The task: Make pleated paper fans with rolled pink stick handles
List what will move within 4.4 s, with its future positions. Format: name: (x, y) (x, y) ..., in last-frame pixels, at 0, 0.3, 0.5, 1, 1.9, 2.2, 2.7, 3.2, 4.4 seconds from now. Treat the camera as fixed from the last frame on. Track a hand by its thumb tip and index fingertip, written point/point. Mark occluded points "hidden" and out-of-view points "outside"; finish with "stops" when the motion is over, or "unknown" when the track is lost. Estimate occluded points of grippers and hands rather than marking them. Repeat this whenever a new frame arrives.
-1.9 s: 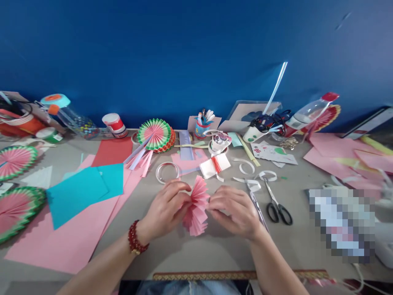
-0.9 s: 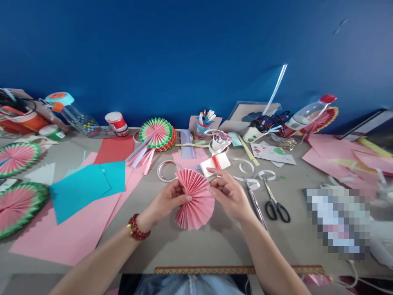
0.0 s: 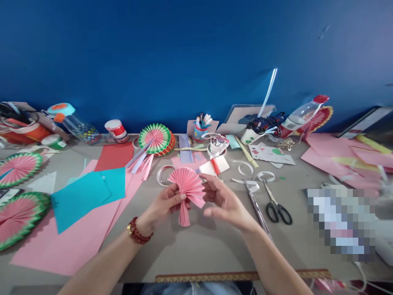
pink pleated paper fan: (187, 193) (191, 198) (193, 204) (196, 203) (198, 207) (191, 214) (188, 217) (193, 213) (178, 178)
left hand: (187, 194)/(188, 190) (189, 203)/(192, 198) (195, 212)/(196, 213) (196, 210)/(197, 217) (196, 211)/(195, 228) (199, 213)/(200, 214) (198, 212)/(201, 211) (194, 214)/(205, 205) (178, 189)/(184, 184)
right hand: (203, 211)/(199, 176) (195, 205)/(203, 172) (197, 204)/(203, 171) (199, 224)/(198, 172) (197, 211)/(203, 174) (197, 205)/(202, 177) (198, 204)/(202, 181) (204, 192)/(203, 178) (187, 185)/(186, 184)

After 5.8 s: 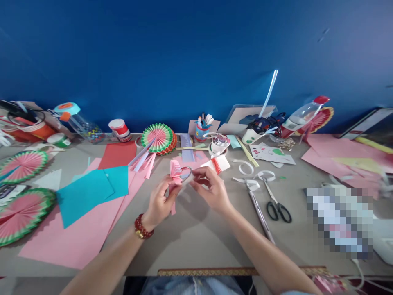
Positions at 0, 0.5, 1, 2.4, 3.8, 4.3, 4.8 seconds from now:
pink pleated paper fan: (175, 180) (172, 178) (171, 178) (170, 176) (183, 203) stops
white tape roll: (183, 175) (180, 175) (179, 175) (192, 174) (195, 200) stops
short strip of white tape: hidden hidden hidden (198, 152) (197, 171) (195, 194) (192, 192)
left hand: (178, 187)/(179, 186) (176, 183)/(178, 178) (173, 181)/(176, 178) (171, 181)/(174, 177) (187, 197)/(195, 183) (192, 200)/(197, 183) (192, 200)/(197, 183)
right hand: (193, 182)/(194, 174) (195, 181)/(196, 182) (192, 185)/(193, 187) (194, 184)/(197, 159) (202, 176)/(211, 152) (200, 187)/(204, 186) (198, 187)/(200, 186)

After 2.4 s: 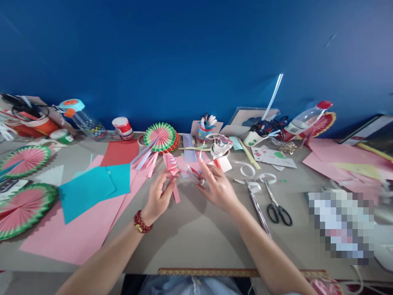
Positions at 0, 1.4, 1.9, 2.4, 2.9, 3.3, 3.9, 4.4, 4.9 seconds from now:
pink pleated paper fan: (173, 175) (186, 202) (188, 202) (187, 204) (187, 203) (187, 203) (187, 202) stops
white tape roll: (195, 174) (197, 200) stops
short strip of white tape: (201, 152) (201, 172) (198, 194) (195, 192) (192, 193) (191, 192) (191, 192) (190, 190) hidden
left hand: (174, 180)/(177, 177) (190, 197)/(197, 183) (195, 200)/(200, 183) (195, 200)/(199, 183) (194, 200)/(198, 182) (193, 199)/(197, 181) (193, 198)/(195, 181) (192, 197)/(191, 181) (192, 196)/(195, 190)
right hand: (197, 185)/(201, 159) (205, 176)/(215, 153) (204, 188)/(207, 186) (200, 187)/(202, 186) (199, 188)/(200, 187) (199, 186)/(199, 186) (198, 186)/(197, 185) (196, 185)/(194, 182) (198, 183)/(197, 180)

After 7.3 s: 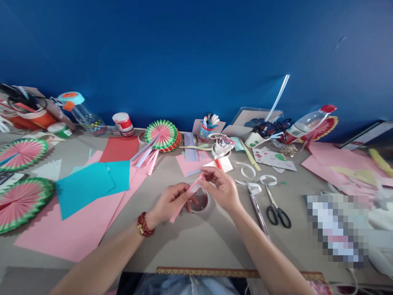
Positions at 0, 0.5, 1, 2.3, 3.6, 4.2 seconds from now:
pink pleated paper fan: (189, 195) (188, 194) (190, 191) (192, 188) stops
right hand: (200, 180)/(201, 170) (208, 176)/(208, 163) (198, 190)/(189, 188) (199, 191)/(194, 193) stops

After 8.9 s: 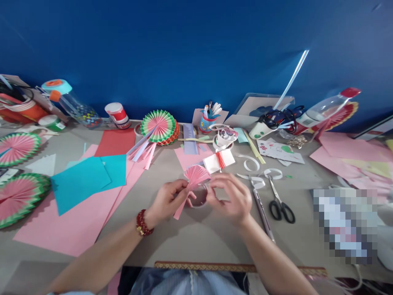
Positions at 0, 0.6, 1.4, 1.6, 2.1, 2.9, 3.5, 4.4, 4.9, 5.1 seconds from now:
pink pleated paper fan: (191, 185) (184, 177) (182, 171) (181, 171) (182, 172) (183, 175) (183, 174) (184, 175) (187, 178) (188, 180)
left hand: (192, 188)/(192, 195) (184, 178)/(186, 178) (179, 173)/(187, 176) (180, 173)/(184, 177) (181, 173)/(185, 179) (180, 174)/(180, 180) unknown
right hand: (213, 187)/(209, 190) (223, 169)/(220, 169) (193, 197)/(188, 199) (193, 199)/(187, 201) (193, 200)/(185, 199) (197, 204)/(189, 201) (198, 199)/(194, 197) (201, 199)/(195, 200) (206, 195)/(201, 199) (208, 195)/(203, 197)

